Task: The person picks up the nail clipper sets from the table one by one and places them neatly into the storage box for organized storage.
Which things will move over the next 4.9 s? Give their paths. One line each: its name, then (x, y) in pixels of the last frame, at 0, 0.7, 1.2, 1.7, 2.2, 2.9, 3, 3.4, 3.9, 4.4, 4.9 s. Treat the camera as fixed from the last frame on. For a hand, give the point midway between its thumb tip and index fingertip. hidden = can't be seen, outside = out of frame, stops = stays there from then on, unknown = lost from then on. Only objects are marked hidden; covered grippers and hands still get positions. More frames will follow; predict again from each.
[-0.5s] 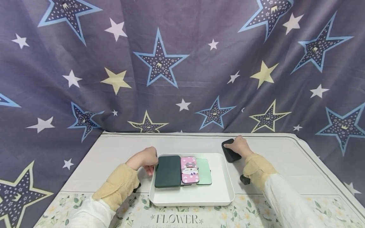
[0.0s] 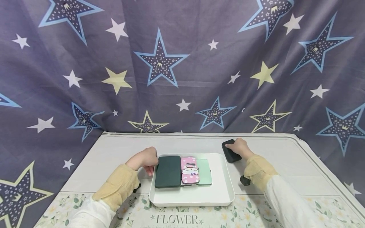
black nail clipper case: (231, 151) (233, 151) (234, 145) (231, 141) (222, 144) (213, 159) (212, 161) (209, 166) (208, 170) stops
right hand: (226, 144) (230, 144) (228, 139) (225, 135) (215, 138) (208, 151) (207, 152) (205, 157) (204, 160) stops

